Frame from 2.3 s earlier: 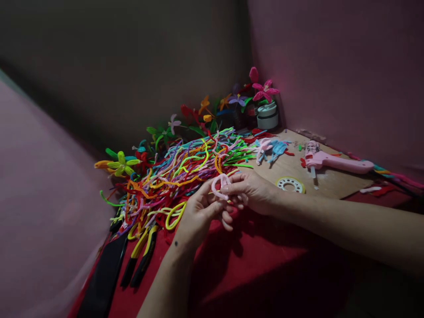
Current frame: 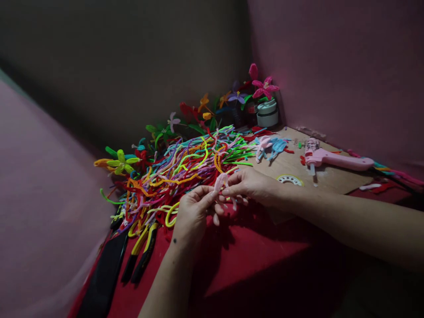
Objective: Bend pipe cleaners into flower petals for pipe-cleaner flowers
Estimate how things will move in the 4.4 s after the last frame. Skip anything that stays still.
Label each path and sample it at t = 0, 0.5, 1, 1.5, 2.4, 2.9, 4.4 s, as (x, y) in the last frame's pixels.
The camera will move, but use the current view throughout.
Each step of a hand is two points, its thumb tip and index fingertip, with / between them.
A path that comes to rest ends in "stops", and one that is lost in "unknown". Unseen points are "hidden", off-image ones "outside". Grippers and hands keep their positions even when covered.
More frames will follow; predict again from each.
right hand: (221, 192)/(225, 200) (222, 193)/(224, 189) (223, 183)/(227, 181) (221, 194)/(225, 198) (225, 182)/(227, 185) (225, 195)/(224, 198) (221, 192)/(223, 194)

